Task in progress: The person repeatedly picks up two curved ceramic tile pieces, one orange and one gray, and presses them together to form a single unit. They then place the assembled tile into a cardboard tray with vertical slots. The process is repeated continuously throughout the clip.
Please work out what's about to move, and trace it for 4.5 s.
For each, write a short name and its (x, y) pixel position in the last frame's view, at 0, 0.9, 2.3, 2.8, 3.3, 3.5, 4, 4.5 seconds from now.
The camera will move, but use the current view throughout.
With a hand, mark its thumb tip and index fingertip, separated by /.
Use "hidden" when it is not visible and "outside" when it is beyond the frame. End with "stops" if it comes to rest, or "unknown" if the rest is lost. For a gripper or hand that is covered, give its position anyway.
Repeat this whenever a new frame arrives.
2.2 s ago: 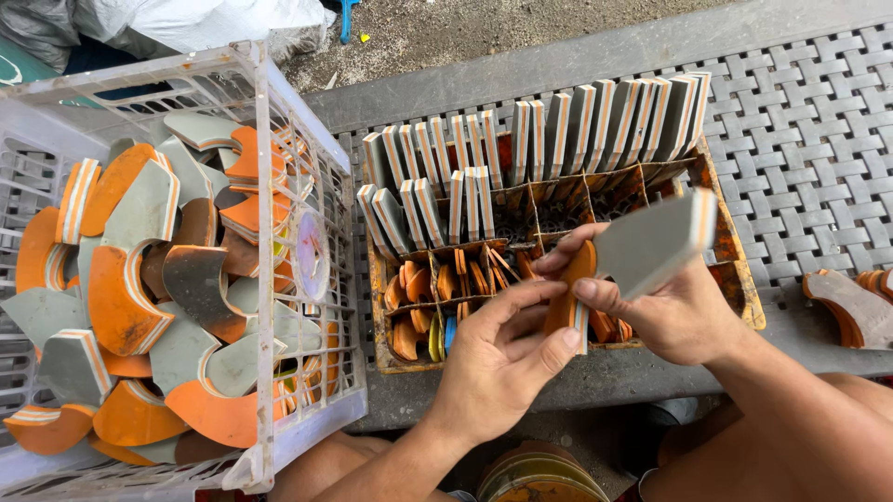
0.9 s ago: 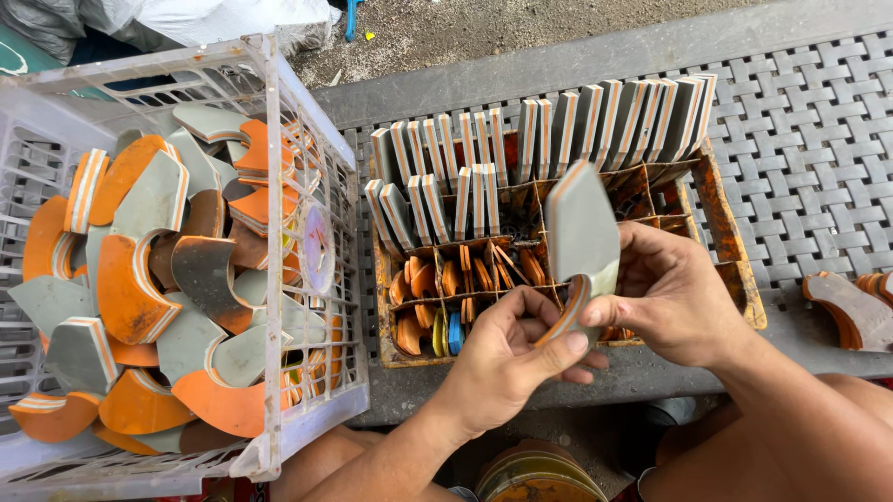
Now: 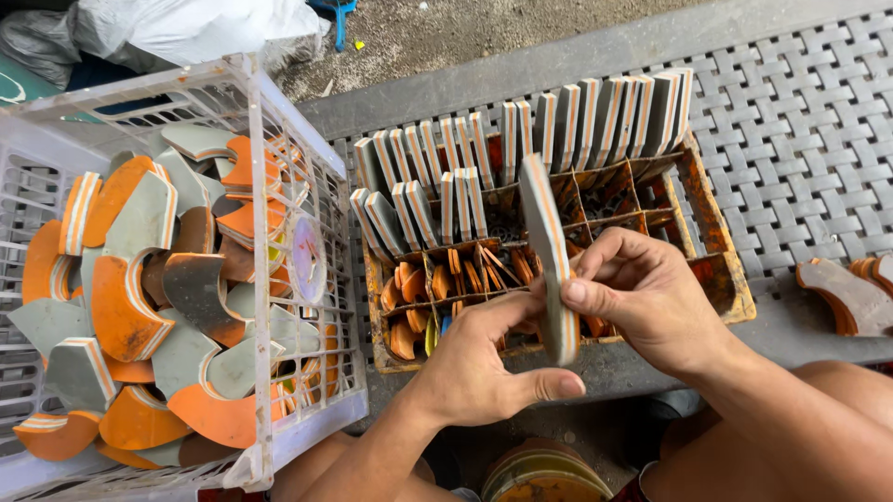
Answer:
gray layered curved tile with orange facing: (550, 258) (543, 250) (541, 265) (550, 270) (586, 256) (593, 247) (586, 250) (565, 266)
left hand: (572, 390)/(561, 306) (572, 351)/(556, 302) (567, 351)/(564, 314) (538, 361)/(561, 326) (534, 319)/(566, 319) (532, 317)/(560, 308) (540, 308)/(563, 316) (549, 317)/(559, 312)
right hand: (575, 288)/(586, 284) (562, 291)/(571, 274) (553, 277)/(558, 276) (559, 296)/(584, 293) (583, 303)/(560, 234) (568, 289)/(539, 248) (554, 285)/(542, 268) (539, 292)/(533, 274)

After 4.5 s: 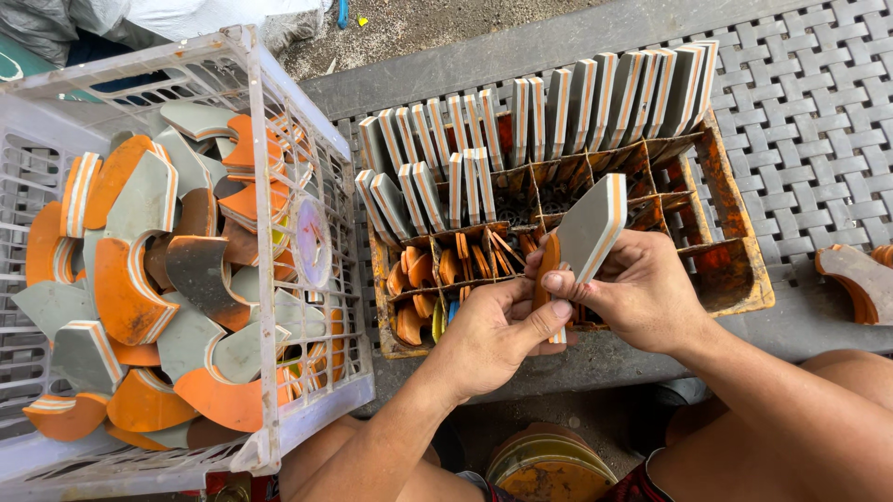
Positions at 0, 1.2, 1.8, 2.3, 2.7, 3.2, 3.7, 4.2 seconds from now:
gray layered curved tile with orange facing: (579, 251) (605, 229) (564, 224) (541, 213) (561, 229) (549, 268) (510, 214) (514, 219)
left hand: (562, 303)/(572, 298) (558, 306)/(560, 292) (587, 336)/(575, 277) (573, 297)/(534, 247) (551, 294)/(544, 287) (568, 308)/(575, 272) (524, 255)/(531, 245) (525, 256)/(540, 256)
right hand: (552, 278)/(546, 259) (591, 266)/(552, 253) (589, 269)/(540, 254) (561, 272)/(550, 247) (567, 267)/(561, 232) (579, 265)/(550, 248) (654, 227)/(648, 208) (626, 238)/(622, 215)

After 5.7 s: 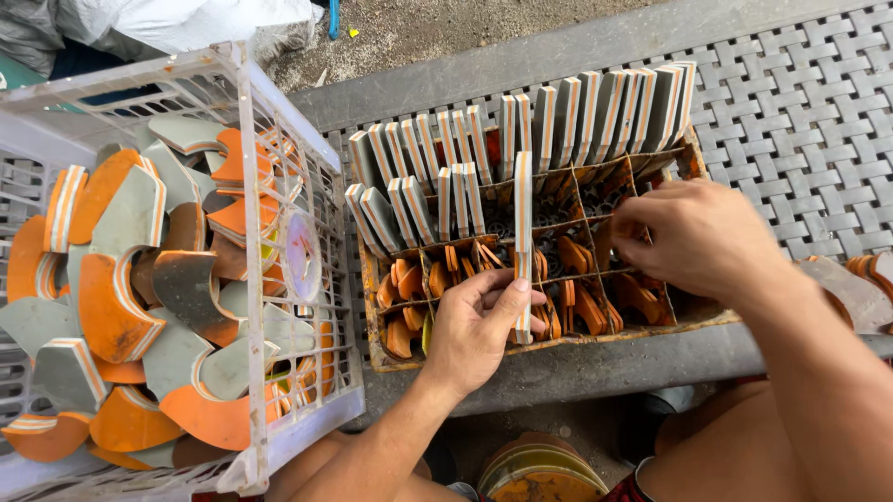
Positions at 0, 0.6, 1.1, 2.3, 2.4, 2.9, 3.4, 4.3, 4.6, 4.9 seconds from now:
gray layered curved tile with orange facing: (523, 248) (531, 264) (535, 259) (553, 276) (553, 262) (566, 248) (568, 239) (560, 239) (538, 226) (544, 240)
thin orange curved tile piece: (604, 244) (556, 313) (550, 310) (557, 349) (561, 342) (565, 330) (558, 318) (558, 323) (548, 297) (550, 307)
left hand: (523, 285)/(533, 282) (537, 308)/(557, 296) (536, 308)/(550, 292) (553, 334)/(570, 323) (556, 331)/(561, 306) (561, 339)/(568, 323) (578, 375)/(544, 286) (576, 368)/(539, 295) (560, 343)/(515, 287) (572, 379)/(521, 297)
right hand: (619, 243)/(620, 225) (564, 299)/(557, 260) (558, 295)/(552, 259) (571, 313)/(551, 291) (577, 309)/(564, 282) (577, 301)/(580, 272) (588, 294)/(605, 289) (594, 296)/(605, 290) (569, 299)/(567, 279) (566, 292)/(563, 268)

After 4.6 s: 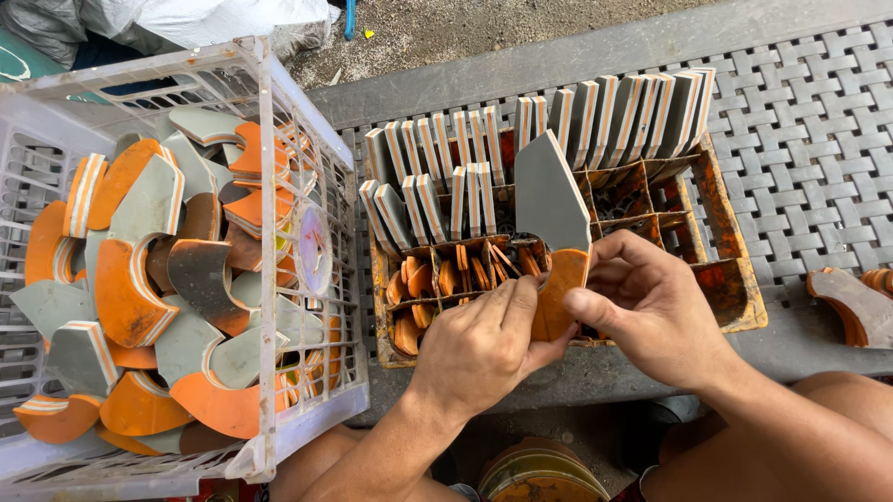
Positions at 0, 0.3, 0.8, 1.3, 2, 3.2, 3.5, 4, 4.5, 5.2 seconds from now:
gray layered curved tile with orange facing: (551, 223) (557, 237) (586, 283) (584, 261) (582, 286) (549, 316) (548, 315) (572, 315) (237, 248) outside
thin orange curved tile piece: (560, 294) (561, 304) (594, 322) (589, 336) (581, 355) (562, 389) (567, 380) (584, 399) (230, 322) outside
left hand: (571, 341)/(526, 283) (583, 377)/(533, 294) (586, 387)/(579, 323) (570, 321)/(578, 308) (517, 309)/(593, 351) (553, 297)/(586, 329) (553, 305)/(582, 334) (544, 311)/(582, 334) (215, 320)/(186, 290) (22, 401)/(11, 398)
right hand: (581, 297)/(578, 277) (578, 289)/(575, 265) (598, 310)/(572, 278) (564, 290)/(547, 273) (593, 293)/(559, 298) (579, 304)/(529, 283) (584, 287)/(527, 287) (623, 284)/(543, 292) (729, 144)/(724, 156) (662, 177)/(678, 188)

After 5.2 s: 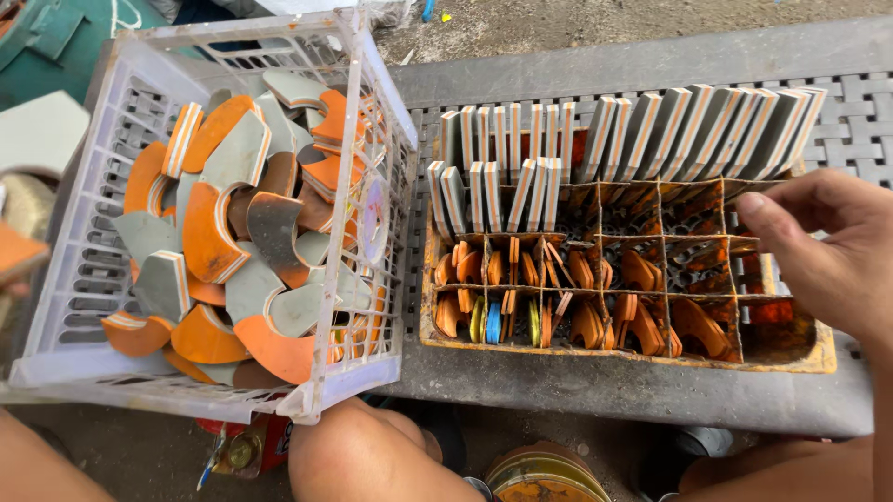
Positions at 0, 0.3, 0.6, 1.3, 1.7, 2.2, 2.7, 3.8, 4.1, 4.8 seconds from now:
gray layered curved tile with orange facing: (17, 244) (151, 144) stops
thin orange curved tile piece: (17, 257) (146, 175) stops
gray layered curved tile piece: (553, 195) (553, 195) (553, 195) (586, 197) (653, 216) (564, 234) (568, 245) (571, 249) (564, 251) (596, 266)
thin orange curved tile piece: hidden hidden hidden hidden hidden hidden hidden hidden (659, 243) (628, 301)
left hand: (99, 325)/(90, 320) (198, 317)/(172, 295) (536, 232)/(518, 230) (523, 257)/(539, 219) (617, 280)/(568, 204) (572, 267)/(583, 251) (566, 273)/(582, 265) (573, 280)/(586, 268) (567, 282)/(585, 275) (596, 299)/(611, 296)
right hand: (744, 195)/(757, 210) (718, 205)/(731, 206) (701, 219)/(720, 217) (587, 195)/(592, 172) (682, 192)/(725, 183) (714, 270)/(712, 253) (728, 329)/(718, 309) (641, 261)/(620, 246) (691, 214)/(680, 207) (622, 301)/(623, 256)

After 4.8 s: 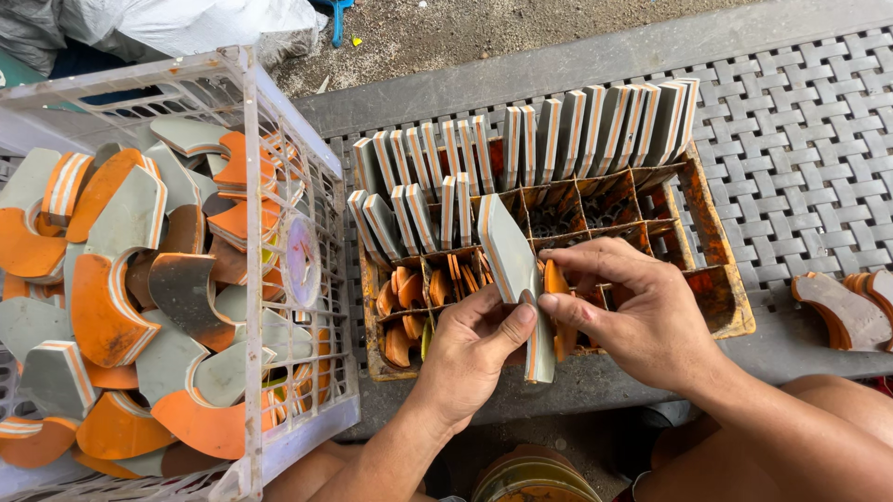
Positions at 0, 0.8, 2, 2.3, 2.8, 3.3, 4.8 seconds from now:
gray layered curved tile piece: (518, 279) (526, 285) (530, 272) (517, 273) (536, 300) (541, 263) (542, 288)
thin orange curved tile piece: (558, 307) (551, 329) (547, 319) (539, 314) (552, 354) (554, 338) (544, 331)
left hand: (527, 310)/(543, 303) (533, 317)/(544, 290) (548, 326)/(554, 277) (533, 326)/(524, 258) (543, 364)/(542, 265) (551, 361)/(552, 349) (559, 357)/(534, 354)
right hand: (551, 308)/(547, 262) (552, 306)/(536, 273) (543, 309)/(535, 262) (542, 395)/(535, 249) (578, 327)/(548, 278) (565, 315)/(576, 306) (563, 310)/(541, 281)

